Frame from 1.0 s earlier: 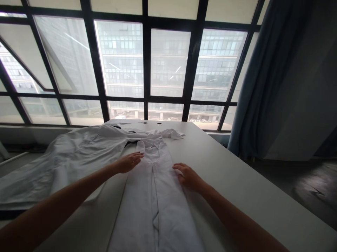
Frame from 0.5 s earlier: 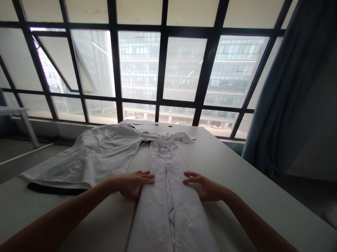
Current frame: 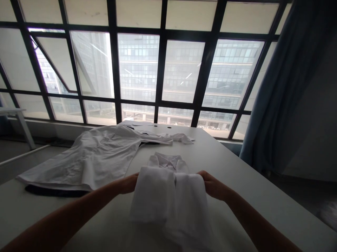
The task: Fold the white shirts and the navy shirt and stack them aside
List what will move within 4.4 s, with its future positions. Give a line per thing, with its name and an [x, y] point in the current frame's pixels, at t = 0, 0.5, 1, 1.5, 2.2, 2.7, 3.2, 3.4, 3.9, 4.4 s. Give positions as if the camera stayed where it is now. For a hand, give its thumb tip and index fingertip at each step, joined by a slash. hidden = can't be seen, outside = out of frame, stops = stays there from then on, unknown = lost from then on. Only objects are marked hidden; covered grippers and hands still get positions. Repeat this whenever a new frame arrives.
white shirt: [170, 190] [169, 191] [169, 195] [169, 195] [161, 172] [156, 167] [156, 169] [160, 172] [162, 170] [163, 174]
left hand: [153, 179]/[152, 183] [157, 173]/[151, 181] [153, 180]/[147, 181] [150, 184]/[140, 188] [166, 194]/[170, 180] [139, 178]/[134, 169] [134, 193]/[136, 168] [147, 187]/[149, 168] [165, 202]/[171, 185] [152, 178]/[153, 167]
right hand: [188, 181]/[193, 191] [185, 176]/[188, 182] [188, 182]/[188, 183] [193, 187]/[193, 180] [177, 180]/[175, 175] [180, 174]/[180, 171] [180, 184]/[179, 177] [189, 186]/[186, 177] [168, 187]/[165, 176] [183, 177]/[183, 170]

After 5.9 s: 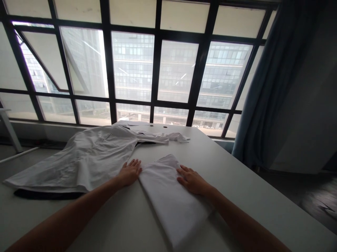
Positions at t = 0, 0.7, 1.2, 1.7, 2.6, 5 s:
white shirt: [168, 193] [179, 207] [176, 209] [168, 198] [148, 168] [229, 165]
left hand: [141, 169]/[142, 162] [161, 191]/[162, 176] [150, 175]/[150, 166] [168, 244]/[182, 210] [140, 166]/[136, 159] [129, 163]/[127, 159]
right hand: [178, 178]/[177, 171] [169, 183]/[167, 172] [185, 169]/[185, 165] [189, 164]/[190, 160] [174, 178]/[171, 171] [209, 166]/[209, 169]

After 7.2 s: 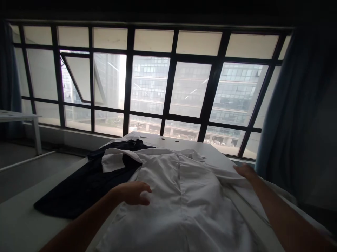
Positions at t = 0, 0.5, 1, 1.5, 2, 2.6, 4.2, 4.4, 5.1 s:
white shirt: [180, 196] [182, 208] [186, 210] [186, 209] [192, 210] [185, 211] [184, 207] [184, 207] [185, 204]
left hand: [149, 207]/[152, 193] [156, 212]/[160, 194] outside outside outside [147, 226]/[154, 194] [179, 195]/[178, 194] [179, 194]/[177, 191] [189, 187]/[179, 192]

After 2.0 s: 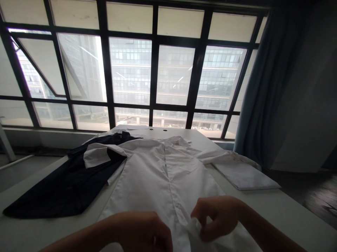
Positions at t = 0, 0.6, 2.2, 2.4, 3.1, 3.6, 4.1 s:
left hand: outside [132, 209]/[140, 181] [164, 177]/[163, 177] [164, 177]/[161, 175] [172, 169]/[164, 175] [170, 169]/[164, 176] [168, 168]/[166, 174]
right hand: [205, 245]/[207, 241] [206, 185]/[202, 181] unknown

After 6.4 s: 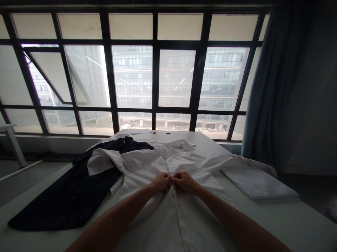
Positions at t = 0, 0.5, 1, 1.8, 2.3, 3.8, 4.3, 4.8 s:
right hand: [172, 180]/[173, 182] [172, 179]/[174, 182] [173, 179]/[173, 183] [174, 179]/[175, 183] [174, 179]/[175, 183] [171, 165]/[170, 168] [169, 166]/[169, 168] [171, 168]/[170, 169]

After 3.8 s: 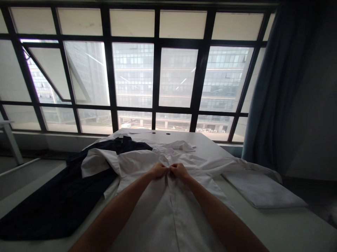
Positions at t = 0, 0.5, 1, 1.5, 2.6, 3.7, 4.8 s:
right hand: [170, 168]/[168, 170] [168, 168]/[168, 170] [169, 171]/[168, 171] [167, 171]/[168, 172] [172, 171]/[175, 165] [171, 171]/[175, 166] [159, 166]/[156, 158]

